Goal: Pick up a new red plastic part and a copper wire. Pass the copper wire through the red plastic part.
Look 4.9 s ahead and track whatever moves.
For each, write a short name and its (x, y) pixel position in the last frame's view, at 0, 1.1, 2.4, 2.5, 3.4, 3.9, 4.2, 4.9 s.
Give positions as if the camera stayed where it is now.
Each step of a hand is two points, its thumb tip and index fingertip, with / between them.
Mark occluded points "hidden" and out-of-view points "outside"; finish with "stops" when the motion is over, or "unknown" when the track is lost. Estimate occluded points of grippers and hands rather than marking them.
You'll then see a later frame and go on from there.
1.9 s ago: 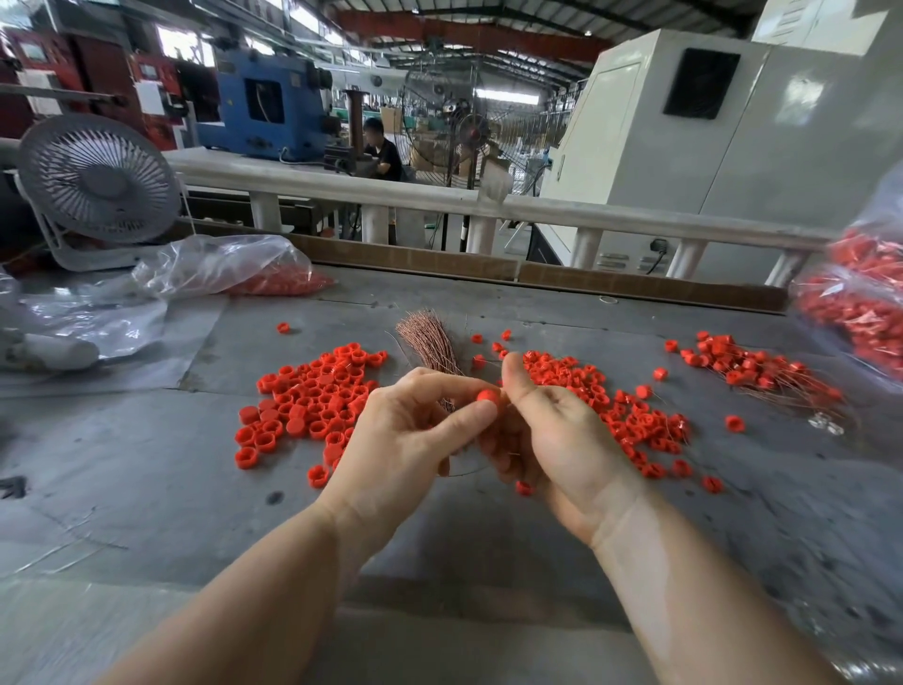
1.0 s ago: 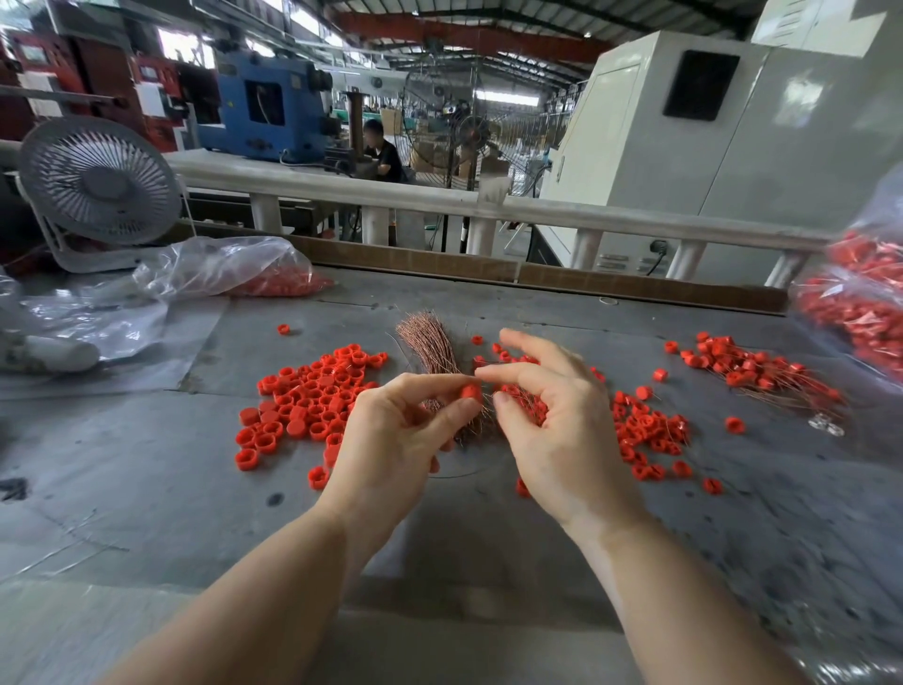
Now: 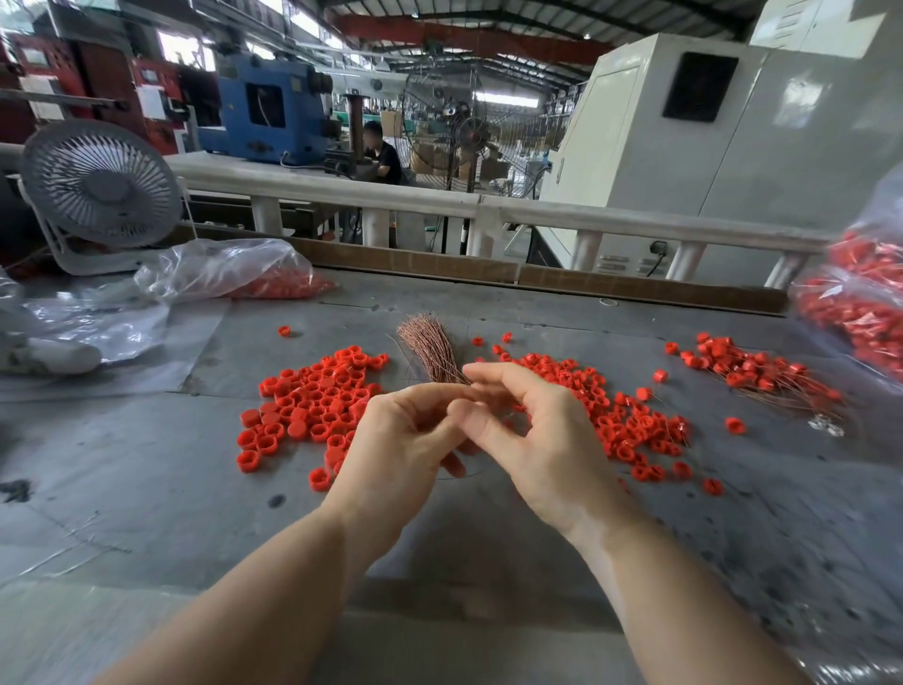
red plastic cap: hidden (474, 406) (473, 388) (474, 388) (479, 391) (475, 389) (468, 394) (465, 383)
thin copper wire: hidden hidden hidden hidden (491, 424) (469, 461) (448, 476) (468, 405)
left hand: (474, 410)/(499, 403) (493, 412)/(497, 375) (474, 400)/(488, 379) (474, 400)/(488, 379) (488, 417)/(478, 378) (474, 401)/(483, 389) (462, 407)/(471, 408) (467, 394)/(472, 408)
right hand: (449, 405)/(447, 375) (484, 359)/(463, 370) (479, 384)/(467, 370) (481, 383)/(471, 370) (474, 389)/(473, 378) (468, 389)/(464, 375) (458, 398)/(457, 388) (462, 399)/(454, 369)

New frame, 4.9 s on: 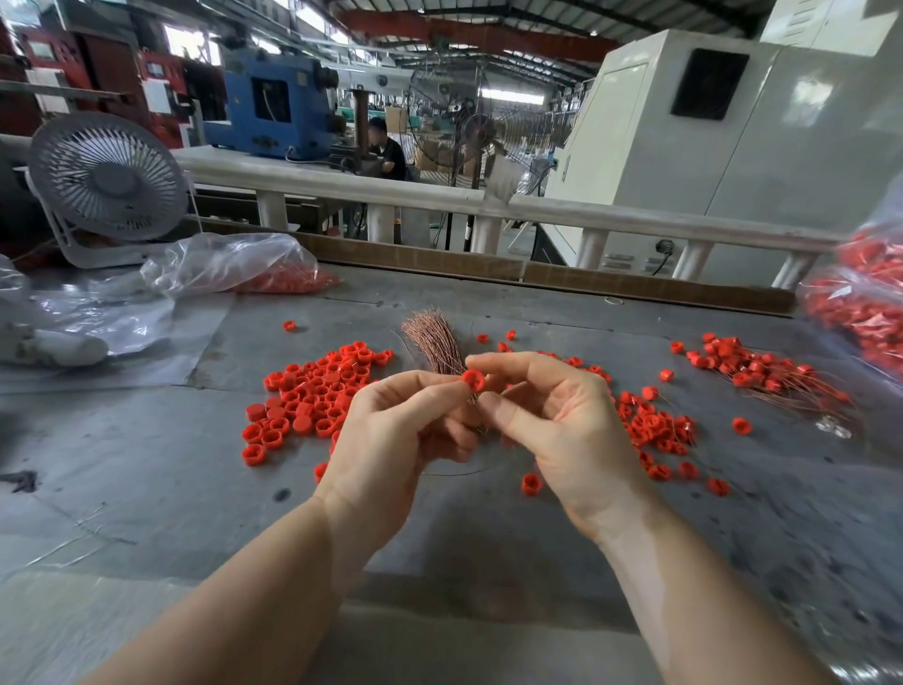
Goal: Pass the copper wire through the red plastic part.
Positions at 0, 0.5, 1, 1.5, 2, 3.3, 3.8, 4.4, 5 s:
red plastic cap: (473, 380) (486, 386) (491, 388) (479, 389) (472, 378) (415, 361) (413, 361) (459, 378) (592, 347)
thin copper wire: (476, 403) (468, 416) (412, 447) (474, 451) (481, 470) (475, 381) (490, 373) (482, 394) (557, 381)
left hand: (474, 391)/(480, 405) (486, 406)/(502, 429) (491, 409)/(507, 428) (506, 398)/(507, 402) (482, 389)/(495, 378) (414, 354)/(426, 358) (418, 362)/(429, 364) (462, 381)/(471, 381) (463, 377)/(474, 387)
right hand: (470, 396)/(462, 366) (496, 384)/(474, 377) (499, 387)/(476, 381) (483, 389)/(460, 369) (484, 392)/(460, 368) (533, 388)/(516, 387) (563, 379)/(561, 373) (479, 411)/(469, 407) (552, 384)/(547, 371)

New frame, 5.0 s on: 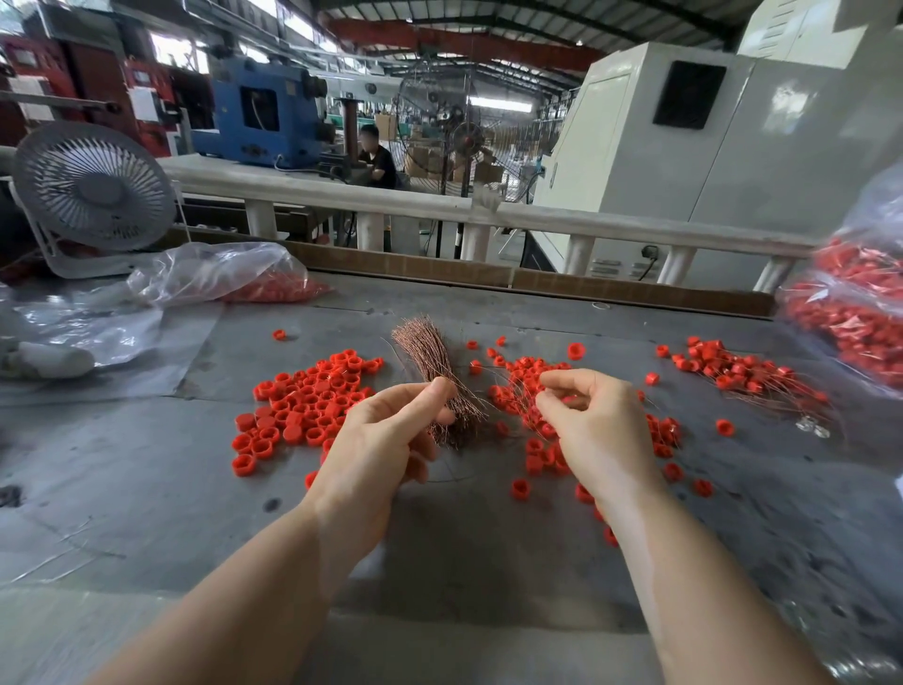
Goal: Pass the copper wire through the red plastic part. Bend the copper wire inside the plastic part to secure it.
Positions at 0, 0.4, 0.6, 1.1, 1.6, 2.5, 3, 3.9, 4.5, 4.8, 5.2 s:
red plastic cap: (576, 352) (580, 380) (636, 396) (669, 410) (706, 426) stops
thin copper wire: (543, 386) (563, 394) hidden hidden hidden hidden hidden hidden hidden hidden hidden
left hand: (450, 383)/(461, 393) (462, 393)/(470, 410) (463, 397)/(471, 414) (465, 401)/(468, 418) (441, 416)/(448, 400) (440, 425)/(452, 412) (443, 427)/(455, 414) stops
right hand: (539, 388)/(533, 376) (551, 392)/(585, 361) (602, 399)/(641, 365) (647, 427)/(662, 414) (533, 411)/(507, 384) (568, 413)/(548, 388) (562, 427)/(525, 379) (554, 426)/(508, 391) (558, 421)/(536, 371) (551, 420)/(514, 393) (561, 425)/(517, 397)

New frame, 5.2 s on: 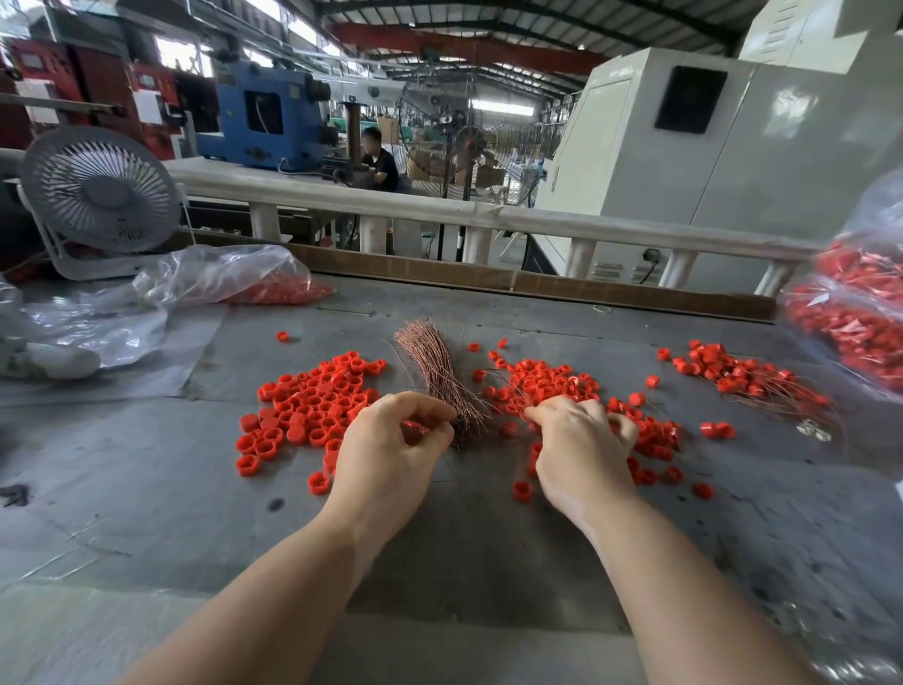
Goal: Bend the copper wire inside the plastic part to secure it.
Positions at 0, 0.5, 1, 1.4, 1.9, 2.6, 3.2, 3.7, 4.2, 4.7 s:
thin copper wire: hidden (532, 412) (539, 395) (486, 402) (468, 400) (467, 378) (480, 374) (472, 376) (451, 364) (479, 397)
left hand: (449, 428)/(459, 415) (449, 429)/(462, 417) (457, 426)/(467, 420) (465, 415)/(492, 403) (441, 394)/(463, 395) (408, 377)/(433, 377) (389, 371)/(405, 366) (430, 389)/(444, 383) (408, 382)/(416, 367) (426, 393)/(431, 387)
right hand: (561, 427)/(517, 399) (559, 406)/(545, 401) (586, 379)/(593, 359) (495, 396)/(493, 380) (478, 407)/(474, 396) (513, 384)/(525, 371) (567, 374)/(570, 366) (524, 385)/(508, 375) (517, 372)/(499, 351) (494, 398)/(483, 390)

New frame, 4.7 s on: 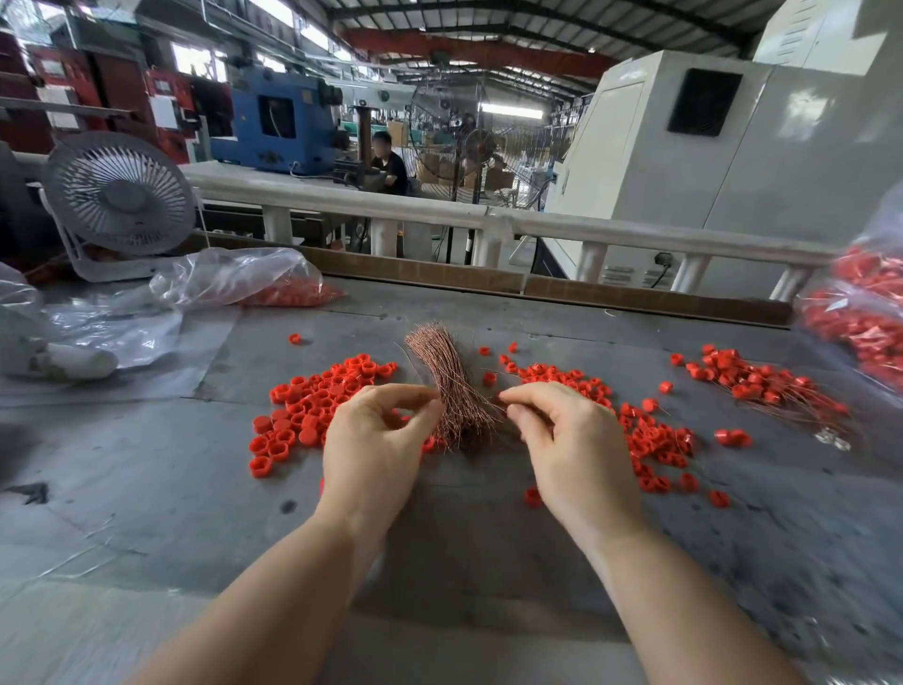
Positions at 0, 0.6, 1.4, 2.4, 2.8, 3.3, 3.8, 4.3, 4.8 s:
thin copper wire: (494, 403) (506, 405) (497, 408) (497, 406) (498, 407) (490, 411) (492, 412) (492, 415) (495, 423)
left hand: (441, 398)/(447, 392) (431, 431)/(419, 424) (477, 427)/(487, 398) (471, 411)/(477, 385) (475, 422)/(480, 392) (475, 428)/(479, 394) (478, 430)/(486, 396) (479, 434)/(483, 399) (483, 437)/(490, 403)
right hand: (509, 404)/(498, 396) (526, 404)/(512, 393) (510, 406)/(492, 398) (507, 406)/(490, 402) (509, 403)/(496, 397) (498, 409)/(489, 406) (499, 408)/(489, 406) (500, 409)/(490, 408) (503, 418)/(489, 418)

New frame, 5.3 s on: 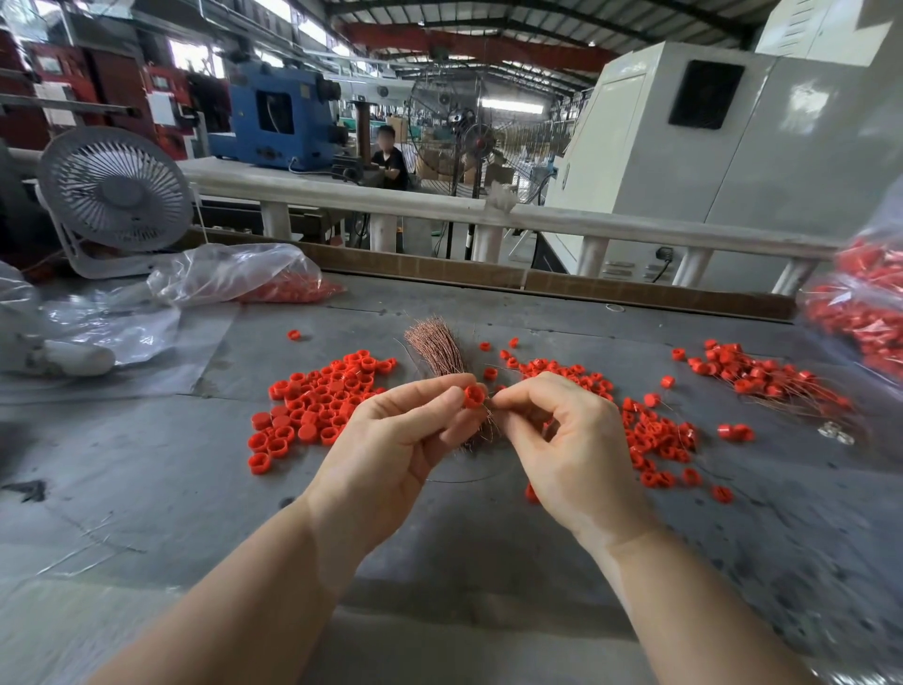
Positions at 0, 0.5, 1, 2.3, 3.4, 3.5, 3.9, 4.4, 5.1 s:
left hand: (460, 399)/(481, 382) (458, 401)/(477, 377) (461, 405)/(479, 381) (464, 417)/(486, 384) (463, 403)/(482, 374) (462, 403)/(479, 372) (460, 401)/(481, 378) (465, 414)/(484, 386) (466, 411)/(484, 383)

